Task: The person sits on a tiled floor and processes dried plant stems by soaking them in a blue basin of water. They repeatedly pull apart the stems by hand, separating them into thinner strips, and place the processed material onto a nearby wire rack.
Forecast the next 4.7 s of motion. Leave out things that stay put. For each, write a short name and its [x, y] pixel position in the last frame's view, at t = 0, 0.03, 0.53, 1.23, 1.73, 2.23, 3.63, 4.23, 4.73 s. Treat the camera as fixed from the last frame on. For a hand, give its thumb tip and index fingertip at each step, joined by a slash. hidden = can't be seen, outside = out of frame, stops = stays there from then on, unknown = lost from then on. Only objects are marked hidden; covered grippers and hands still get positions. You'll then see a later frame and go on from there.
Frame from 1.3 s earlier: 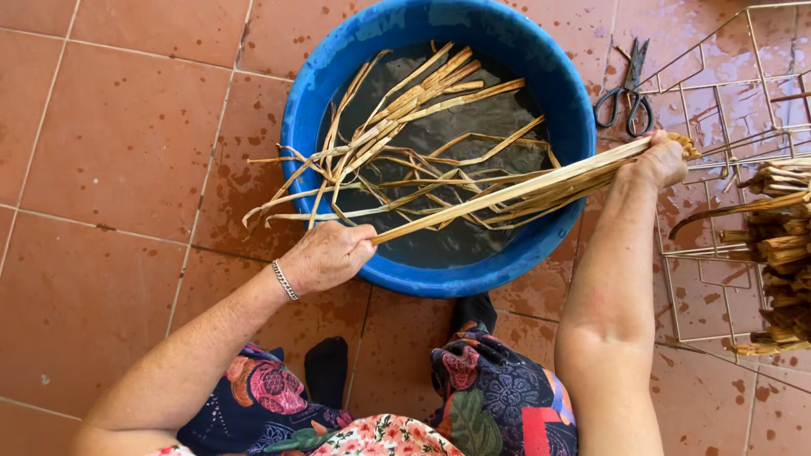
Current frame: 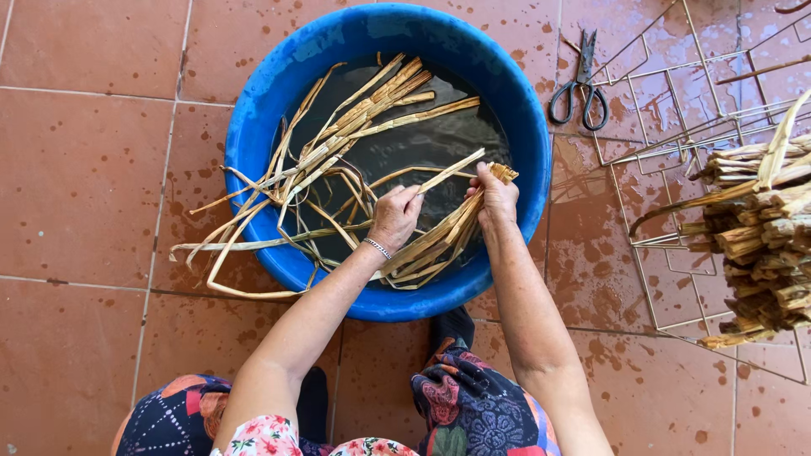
bundle of dried plant stems: [454, 228] [454, 228] [470, 219] [516, 176] [574, 135] [593, 138] [460, 199] [448, 193] [496, 176]
single dried plant stem: hidden hidden hidden hidden hidden hidden [414, 143] [391, 200] hidden
left hand: [422, 198]/[422, 194] [422, 200]/[422, 195] [441, 218]/[444, 202] [447, 207]/[446, 212] [365, 251]/[368, 252] [335, 238]/[343, 208] [407, 156]/[403, 161] [440, 163]/[447, 165] [426, 209]/[420, 211]
right hand: [479, 163]/[480, 170] [481, 163]/[481, 169] [481, 169]/[480, 166] [583, 91]/[578, 100] outside outside [467, 151]/[466, 151] [443, 161]/[433, 156] [555, 107]/[553, 112]

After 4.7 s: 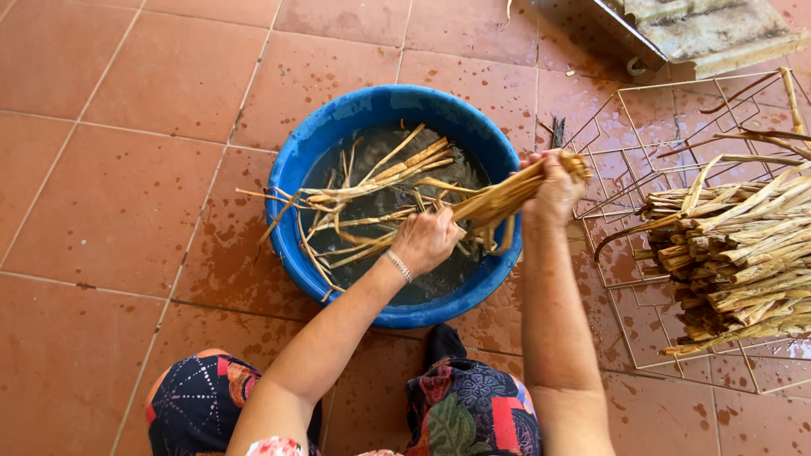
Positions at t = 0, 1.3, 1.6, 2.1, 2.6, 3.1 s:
bundle of dried plant stems: [507, 196] [479, 193] [457, 239] [471, 209] [464, 215] [465, 204]
single dried plant stem: hidden hidden [392, 192] [427, 198] hidden hidden
left hand: [450, 219]/[443, 223] [377, 210]/[377, 208] [388, 201]/[390, 197] [411, 214]/[415, 211] [449, 189]/[451, 187] [453, 191]/[447, 196]
right hand: [551, 149]/[549, 152] [481, 157]/[492, 154] [429, 227]/[432, 218] [479, 166]/[475, 162] [455, 175]/[448, 174] [467, 165]/[467, 170]

